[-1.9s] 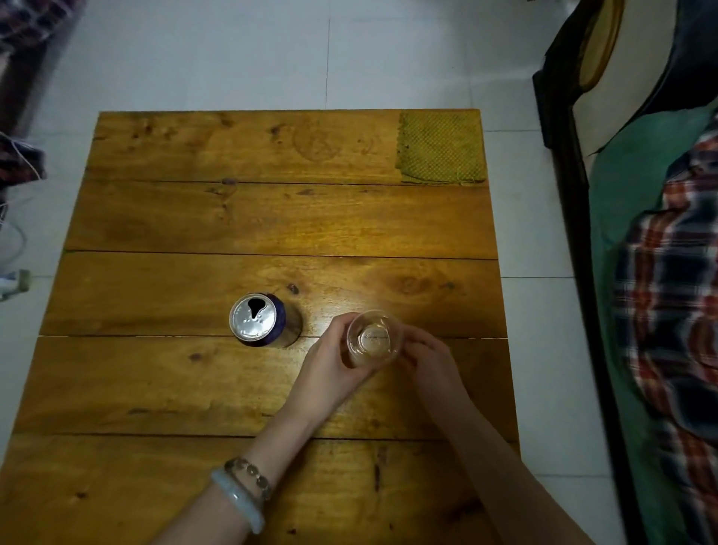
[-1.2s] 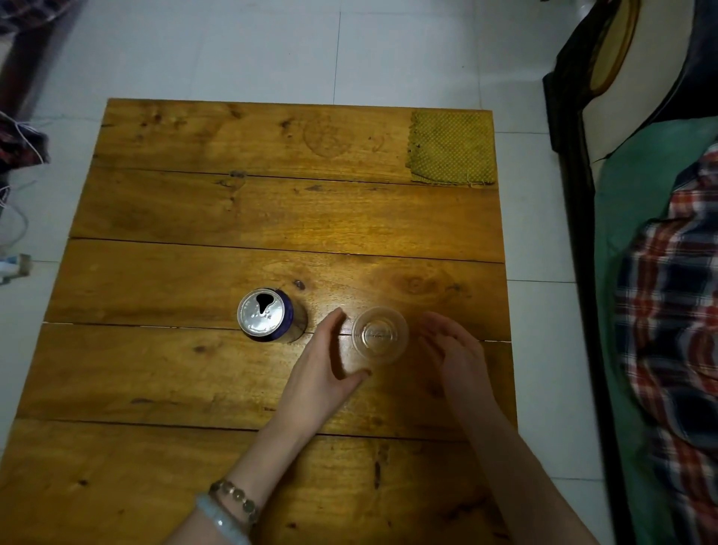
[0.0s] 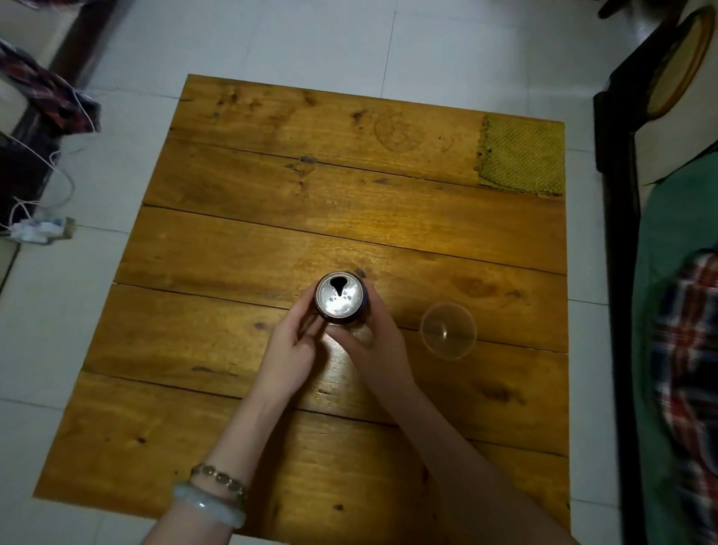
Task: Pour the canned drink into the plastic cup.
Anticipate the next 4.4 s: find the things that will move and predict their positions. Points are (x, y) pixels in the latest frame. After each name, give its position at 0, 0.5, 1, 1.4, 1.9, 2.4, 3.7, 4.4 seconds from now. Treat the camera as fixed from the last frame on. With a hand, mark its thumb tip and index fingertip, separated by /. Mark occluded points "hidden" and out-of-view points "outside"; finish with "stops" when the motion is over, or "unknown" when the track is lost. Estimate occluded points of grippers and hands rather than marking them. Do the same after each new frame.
blue Pepsi can: (342, 301) (343, 307) (518, 347) (532, 363) (511, 363) (504, 366) (506, 361) (508, 359)
left hand: (310, 339)/(322, 284) (292, 367)/(307, 291) (427, 432)/(472, 335) (471, 448)/(498, 363) (463, 443)/(481, 363) (470, 443)/(489, 374) (474, 425)/(488, 366) (478, 424)/(495, 369)
right hand: (326, 330)/(354, 279) (317, 349)/(346, 273) (477, 385)/(515, 310) (496, 387)/(529, 330) (479, 387)/(502, 331) (472, 391)/(493, 343) (476, 384)/(497, 343) (480, 383)/(502, 342)

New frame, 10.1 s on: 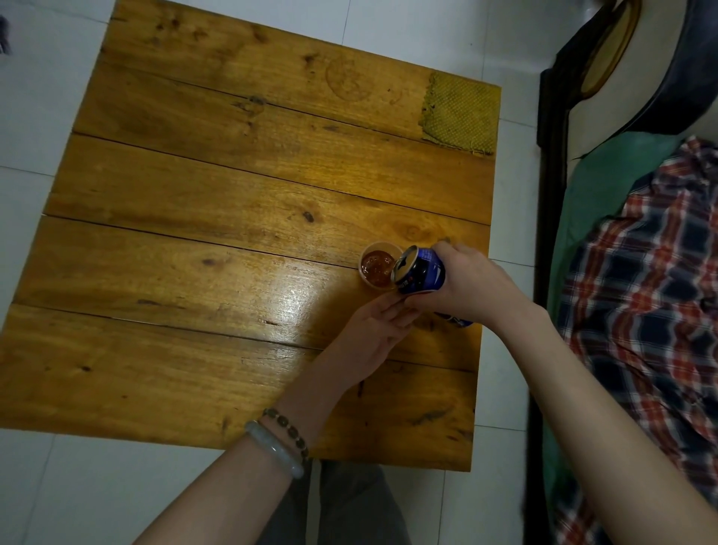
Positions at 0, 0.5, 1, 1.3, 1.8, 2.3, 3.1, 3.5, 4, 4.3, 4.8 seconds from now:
blue Pepsi can: (427, 281) (424, 277) (424, 274) (423, 274) (424, 276) (423, 279) (304, 217) (291, 240) stops
left hand: (401, 339)/(419, 293) (403, 335)/(416, 287) (402, 332)/(417, 286) (402, 333)/(415, 286) (403, 333)/(417, 286) (403, 336)/(416, 290) (272, 282)/(273, 220) (254, 286)/(265, 237) (256, 288)/(268, 244) (258, 289)/(268, 243) (307, 272)/(282, 224)
right hand: (404, 300)/(425, 263) (402, 296)/(422, 261) (401, 294)/(422, 258) (400, 294)/(422, 257) (401, 297)/(421, 258) (399, 300)/(421, 264) (274, 245)/(300, 199) (265, 262)/(290, 217) (265, 265)/(285, 222) (268, 266)/(285, 223) (324, 294)/(316, 244)

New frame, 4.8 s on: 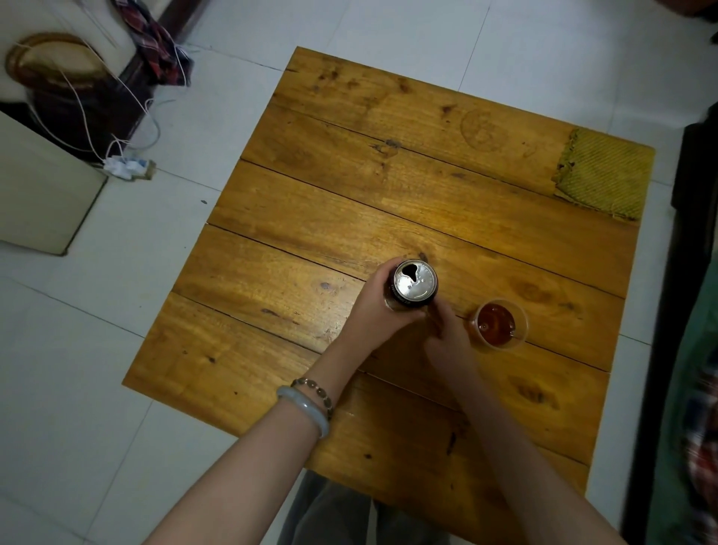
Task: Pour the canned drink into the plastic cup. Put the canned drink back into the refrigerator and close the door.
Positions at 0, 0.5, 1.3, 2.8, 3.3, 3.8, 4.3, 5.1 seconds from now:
blue Pepsi can: (412, 287) (405, 295) (134, 340) hidden hidden hidden hidden hidden
left hand: (423, 316)/(404, 264) (424, 325)/(399, 273) (182, 456)/(118, 272) unknown
right hand: (432, 339)/(432, 287) (431, 335)/(424, 303) (293, 410)/(244, 370) unknown

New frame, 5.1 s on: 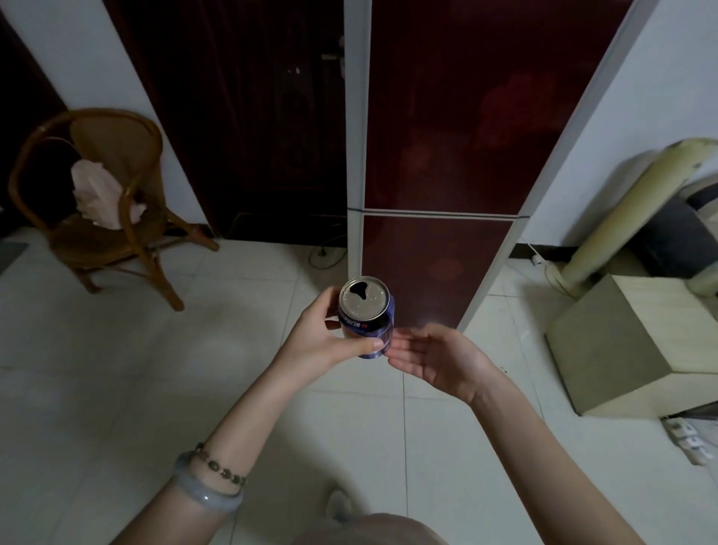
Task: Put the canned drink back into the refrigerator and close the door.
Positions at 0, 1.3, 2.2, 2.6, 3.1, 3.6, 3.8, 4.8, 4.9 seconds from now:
blue Pepsi can: (367, 317) (320, 137) (296, 115) (318, 130) (404, 152) (531, 170) (590, 176) outside outside
dark red upper refrigerator door: (477, 96) (423, 15) (440, 15) (433, 44) (541, 72) (671, 98) (716, 98) outside outside
left hand: (382, 347)/(367, 298) (333, 139)/(319, 123) (299, 119)/(297, 101) (313, 136)/(323, 113) (387, 158)/(416, 138) (519, 178)/(553, 153) (584, 185)/(614, 157) outside outside
right hand: (408, 338)/(388, 338) (346, 94)/(339, 87) (356, 113)/(361, 114) (372, 136)/(381, 145) (491, 208)/(486, 174) (653, 282)/(691, 241) (708, 290)/outside outside outside

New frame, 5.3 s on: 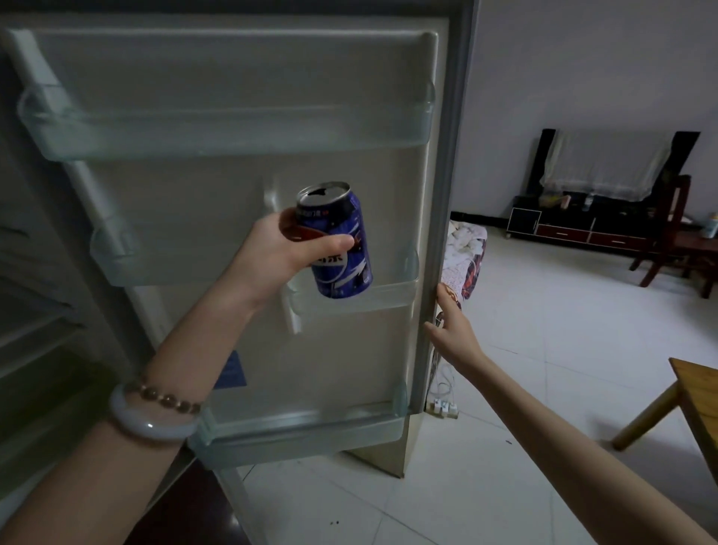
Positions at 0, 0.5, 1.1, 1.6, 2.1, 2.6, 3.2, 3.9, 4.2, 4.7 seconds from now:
blue Pepsi can: (334, 240) (348, 246) (348, 255) (350, 259) (350, 259) (350, 259) hidden hidden hidden hidden
dark red upper refrigerator door: (275, 225) (268, 230) (271, 231) (268, 231) (295, 252) (360, 314) outside outside outside outside
left hand: (353, 247)/(338, 221) (373, 248)/(349, 231) (363, 259)/(330, 237) (424, 307)/(406, 275) (422, 329)/(407, 296) (375, 441)/(351, 391) outside unknown
right hand: (425, 326)/(438, 284) (425, 328)/(436, 286) (425, 329)/(437, 285) (444, 335)/(446, 290) (478, 353)/(470, 302) (509, 390)/(492, 324) outside outside outside outside

